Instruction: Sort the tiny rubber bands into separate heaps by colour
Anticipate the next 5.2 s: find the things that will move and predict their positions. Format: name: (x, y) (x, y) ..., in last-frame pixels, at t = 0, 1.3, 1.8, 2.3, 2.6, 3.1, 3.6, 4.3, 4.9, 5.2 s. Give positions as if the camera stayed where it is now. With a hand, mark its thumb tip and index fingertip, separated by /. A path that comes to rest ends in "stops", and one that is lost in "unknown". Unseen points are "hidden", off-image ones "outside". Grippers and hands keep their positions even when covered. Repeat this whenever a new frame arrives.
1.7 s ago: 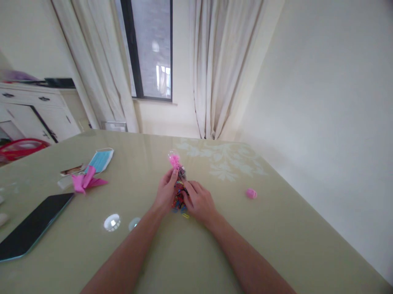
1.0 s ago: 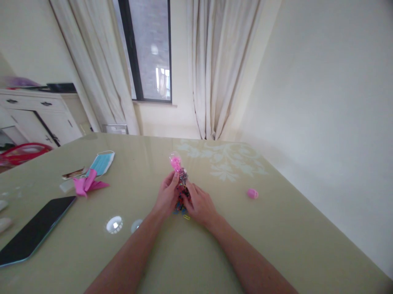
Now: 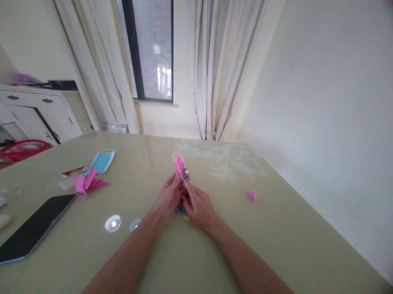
right hand: (184, 197)/(181, 177) (186, 193)/(180, 180) (188, 192)/(181, 182) (187, 192)/(182, 179) (190, 190)/(184, 185) (189, 191)/(186, 177) (192, 191)/(187, 188) (186, 192)/(185, 198) (185, 198)/(186, 201) (185, 194)/(187, 197)

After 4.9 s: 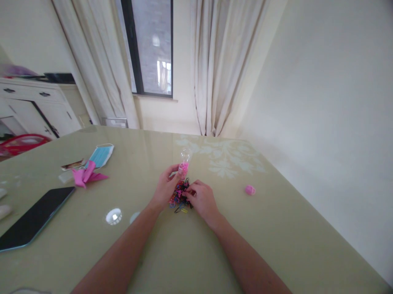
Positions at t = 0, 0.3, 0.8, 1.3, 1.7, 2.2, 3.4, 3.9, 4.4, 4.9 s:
small clear plastic bottle: (184, 164) (183, 162) (201, 171) (203, 169) (203, 171) (204, 170) (200, 174) (202, 173) stops
left hand: (184, 171)/(183, 167) (182, 169)/(182, 165) (195, 181)/(187, 178) (194, 177)/(193, 173) (198, 179)/(198, 177) (198, 179)/(195, 177) (199, 179)/(199, 176) (199, 177)/(198, 177) (198, 177)/(191, 178) (196, 176)/(194, 175)
right hand: (184, 192)/(185, 195) (183, 188)/(186, 191) (201, 170)/(204, 168) (208, 166)/(206, 167) (205, 169)/(202, 170) (206, 168)/(204, 170) (199, 171)/(198, 174) (201, 171)/(200, 175) stops

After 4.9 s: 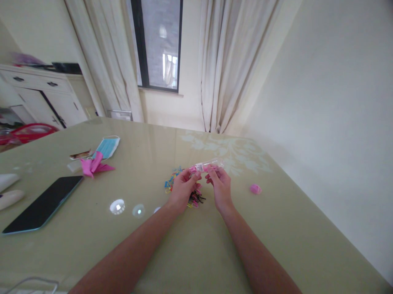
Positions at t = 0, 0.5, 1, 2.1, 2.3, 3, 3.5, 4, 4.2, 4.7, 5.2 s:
small clear plastic bottle: (209, 167) (208, 169) (210, 167) (215, 165) (212, 167) (207, 167) (195, 162) (196, 160) (202, 167) (199, 177) (258, 168)
left hand: (202, 173)/(200, 171) (205, 173)/(203, 175) (203, 173)/(196, 172) (198, 169)/(191, 172) (190, 165)/(192, 170) (200, 171)/(200, 167) (197, 171)/(194, 164) (196, 169)/(194, 159) (196, 174)/(193, 162) (196, 174)/(186, 150) (199, 191)/(191, 169)
right hand: (208, 167)/(207, 170) (208, 168)/(206, 171) (211, 166)/(209, 169) (211, 167)/(221, 152) (208, 169)/(218, 153) (202, 172)/(212, 154) (218, 163)/(201, 166) (207, 167)/(202, 164) (207, 169)/(214, 157) (198, 188)/(198, 177) (249, 171)/(255, 170)

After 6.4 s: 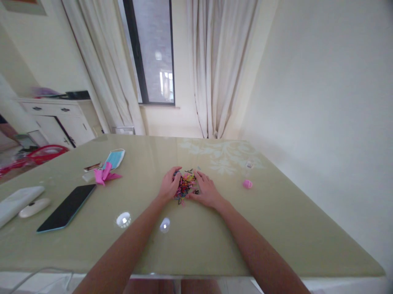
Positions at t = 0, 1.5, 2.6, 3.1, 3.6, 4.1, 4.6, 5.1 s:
pile of multicoloured tiny rubber bands: (186, 185) (178, 179) (172, 181) (173, 177) (176, 183) (176, 183) (173, 178) (173, 180)
left hand: (179, 171)/(182, 167) (180, 180)/(181, 177) (173, 188)/(175, 178) (174, 173)/(173, 165) (169, 179)/(173, 177) (177, 196)/(178, 178) (169, 174)/(172, 164) (171, 171)/(173, 170)
right hand: (185, 196)/(192, 171) (181, 184)/(179, 181) (176, 187)/(175, 180) (180, 173)/(176, 170) (188, 186)/(181, 177) (182, 188)/(175, 175) (179, 172)/(174, 169) (177, 173)/(171, 170)

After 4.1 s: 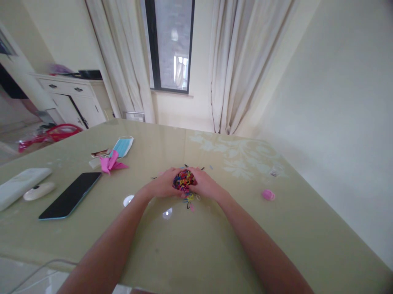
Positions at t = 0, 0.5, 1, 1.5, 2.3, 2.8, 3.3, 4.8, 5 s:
left hand: (185, 195)/(187, 175) (178, 171)/(181, 159) (181, 168)/(182, 166) (176, 176)/(180, 169) (181, 177)/(185, 166) (173, 168)/(178, 160) (179, 192)/(183, 174) (178, 184)/(184, 175) (179, 175)/(184, 170)
right hand: (190, 187)/(183, 172) (189, 170)/(183, 166) (187, 170)/(180, 166) (204, 172)/(201, 166) (187, 178)/(182, 172) (182, 176)/(175, 167) (199, 206)/(195, 195) (181, 188)/(181, 174) (184, 179)/(181, 172)

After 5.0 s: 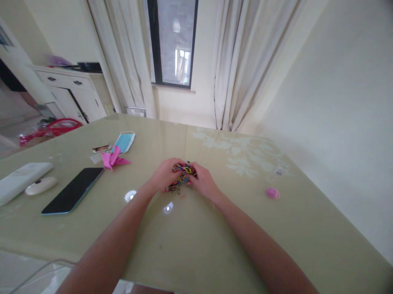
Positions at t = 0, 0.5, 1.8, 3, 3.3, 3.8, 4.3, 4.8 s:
pile of multicoloured tiny rubber bands: (184, 173) (178, 179) (182, 175) (178, 179) (183, 179) (184, 176) stops
left hand: (182, 172)/(187, 167) (177, 162)/(182, 156) (182, 184)/(183, 168) (180, 160)/(183, 154) (178, 173)/(183, 164) (186, 171)/(189, 168) (184, 163)/(183, 161) (183, 187)/(186, 167)
right hand: (187, 176)/(184, 168) (186, 168)/(182, 161) (184, 185)/(189, 164) (188, 167)/(184, 165) (205, 204)/(207, 190) (209, 206)/(203, 195) (214, 206)/(204, 200) (194, 186)/(191, 177)

